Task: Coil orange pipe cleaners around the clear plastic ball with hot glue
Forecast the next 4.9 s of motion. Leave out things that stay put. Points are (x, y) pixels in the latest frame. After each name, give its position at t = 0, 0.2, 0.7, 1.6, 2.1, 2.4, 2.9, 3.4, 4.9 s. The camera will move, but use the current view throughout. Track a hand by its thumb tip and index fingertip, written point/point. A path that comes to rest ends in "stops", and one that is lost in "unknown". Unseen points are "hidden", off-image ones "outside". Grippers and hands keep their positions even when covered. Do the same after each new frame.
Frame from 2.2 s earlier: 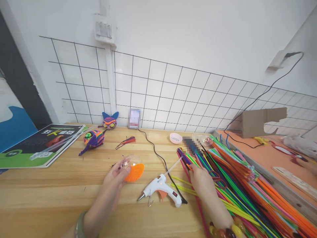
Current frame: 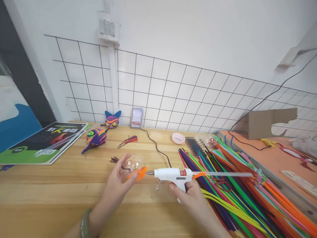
clear plastic ball with orange coil: (135, 169) (135, 169) (135, 169) (136, 169) (136, 169) (136, 169) (137, 170) (136, 170) (128, 162)
white hot glue gun: (174, 177) (173, 179) (171, 181) (170, 181) (170, 181) (170, 181) (170, 182) (171, 181) (157, 193)
orange pipe cleaner: (200, 175) (200, 182) (201, 188) (200, 190) (201, 191) (201, 191) (201, 191) (201, 190) (177, 181)
left hand: (137, 169)/(129, 153) (137, 172)/(130, 154) (138, 173)/(130, 154) (137, 171)/(130, 155) (138, 172)/(131, 156) (137, 172)/(130, 156) (137, 172)/(131, 156) (137, 172)/(131, 156) (128, 159)/(120, 149)
right hand: (169, 183)/(170, 185) (165, 185)/(165, 187) (167, 187)/(162, 183) (167, 188)/(164, 187) (167, 188)/(163, 185) (166, 188)/(163, 188) (167, 188)/(164, 187) (167, 187)/(164, 185) (162, 198)/(163, 201)

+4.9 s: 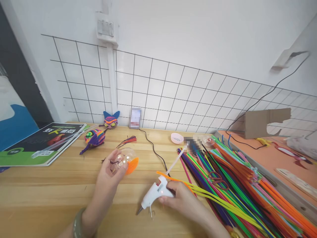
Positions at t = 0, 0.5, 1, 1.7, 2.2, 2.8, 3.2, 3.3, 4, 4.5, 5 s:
clear plastic ball with orange coil: (127, 162) (132, 166) (140, 176) (144, 180) (149, 188) (150, 189) (150, 188) (150, 188) (149, 191) stops
white hot glue gun: (156, 192) (154, 180) stops
orange pipe cleaner: (176, 180) (171, 182) (172, 187) (183, 189) (192, 194) (194, 195) (195, 195) (195, 195) (194, 196) (194, 198) (194, 199)
left hand: (127, 159)/(119, 149) (132, 164)/(123, 152) (138, 172)/(131, 156) (143, 178)/(137, 161) (148, 185)/(144, 168) (147, 187)/(145, 169) (148, 186)/(145, 168) (148, 187)/(145, 168) (150, 190)/(145, 169) (150, 192)/(147, 172) (151, 193)/(144, 170)
right hand: (161, 198)/(162, 200) (164, 180)/(161, 181) (162, 180)/(158, 180) (169, 183)/(163, 186) (166, 189)/(163, 194) (166, 190)/(161, 193) (165, 189)/(160, 192) (166, 189)/(160, 191) (165, 190)/(159, 193) (165, 191)/(160, 194) (166, 193)/(161, 194)

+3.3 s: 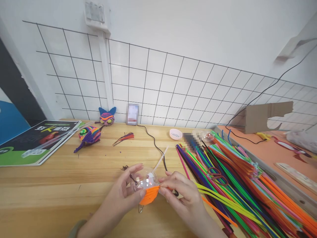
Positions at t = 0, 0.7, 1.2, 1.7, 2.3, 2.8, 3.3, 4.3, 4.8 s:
orange pipe cleaner: (193, 194) (193, 196) (193, 198) (193, 199) (191, 201) (189, 201) (188, 200) (189, 198) (188, 196)
left hand: (144, 186)/(142, 166) (146, 190)/(142, 167) (146, 192)/(144, 170) (147, 193)/(141, 168) (144, 196)/(142, 168) (146, 196)/(142, 166) (145, 194)/(141, 166) (145, 196)/(142, 166) (145, 190)/(140, 167)
right hand: (163, 188)/(156, 191) (162, 189)/(156, 192) (163, 190)/(156, 193) (163, 192)/(157, 194) (160, 193)/(154, 193) (159, 192)/(154, 193) (158, 192)/(153, 193) (158, 194)/(152, 195) (160, 188)/(155, 186)

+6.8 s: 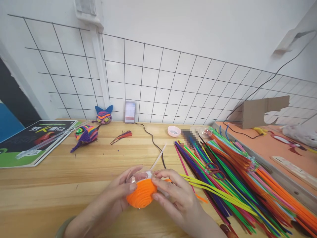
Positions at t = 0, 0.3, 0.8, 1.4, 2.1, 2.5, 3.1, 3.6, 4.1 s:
orange pipe cleaner: (171, 182) (172, 182) (165, 179) (175, 189) (175, 189) (175, 188) hidden hidden hidden
left hand: (137, 181)/(143, 169) (134, 172)/(143, 167) (141, 180)/(144, 169) (141, 181)/(145, 171) (142, 181)/(146, 171) (141, 181)/(145, 171) (136, 182)/(143, 170) (134, 182)/(142, 169) (135, 179)/(139, 165)
right hand: (157, 195)/(150, 183) (157, 193)/(151, 183) (156, 193)/(149, 184) (156, 191)/(149, 183) (157, 190)/(149, 183) (156, 191)/(149, 182) (161, 188)/(152, 181) (164, 188)/(152, 179) (156, 198)/(152, 178)

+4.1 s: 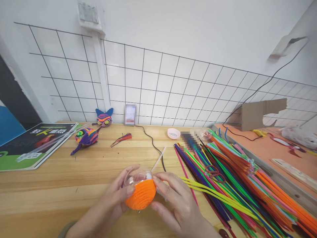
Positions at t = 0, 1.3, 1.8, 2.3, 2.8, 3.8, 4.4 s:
clear plastic ball with orange coil: (140, 190) (140, 192) (133, 187) (120, 170) (118, 167) (125, 175) (127, 178)
white hot glue gun: (148, 176) (148, 176) (148, 176) (144, 188) (158, 173) (171, 181) (169, 181)
orange pipe cleaner: hidden (176, 188) (174, 157) (153, 135) (150, 134) (163, 150) (168, 155)
left hand: (135, 182)/(139, 167) (137, 183)/(140, 169) (132, 172)/(135, 165) (114, 157)/(122, 153) (112, 156)/(121, 152) (122, 170)/(127, 156) (126, 174)/(130, 158)
right hand: (155, 201)/(152, 181) (144, 205)/(148, 182) (160, 200)/(158, 186) (153, 189)/(153, 193) (159, 183)/(159, 176) (164, 187)/(161, 183) (163, 188)/(159, 180)

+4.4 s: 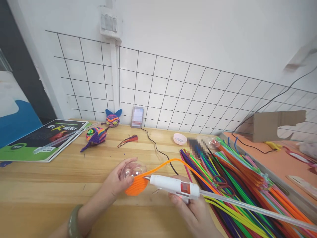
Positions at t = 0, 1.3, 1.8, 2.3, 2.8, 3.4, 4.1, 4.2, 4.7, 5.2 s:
clear plastic ball with orange coil: (134, 179) (135, 180) (135, 180) (134, 180) (131, 175) (131, 172) (143, 194) stops
white hot glue gun: (176, 188) (175, 188) (176, 188) (176, 187) (178, 179) (152, 204) (155, 208) stops
orange pipe cleaner: (176, 160) (178, 157) (178, 160) (177, 160) (171, 152) (167, 150) (180, 195) (180, 195) (179, 204) (178, 205)
left hand: (134, 175)/(136, 160) (133, 175)/(137, 160) (132, 175)/(136, 160) (132, 174)/(136, 160) (128, 164)/(132, 157) (129, 165)/(131, 155) (141, 187)/(145, 172) (140, 187)/(146, 172) (136, 181)/(145, 172) (137, 177)/(143, 172)
right hand: (170, 194)/(165, 186) (170, 194)/(167, 190) (170, 194)/(167, 191) (170, 192)/(168, 190) (175, 182)/(169, 190) (160, 200)/(165, 209) (172, 193)/(163, 193) (171, 195)/(162, 193) (168, 197)/(157, 186) (166, 201)/(155, 185)

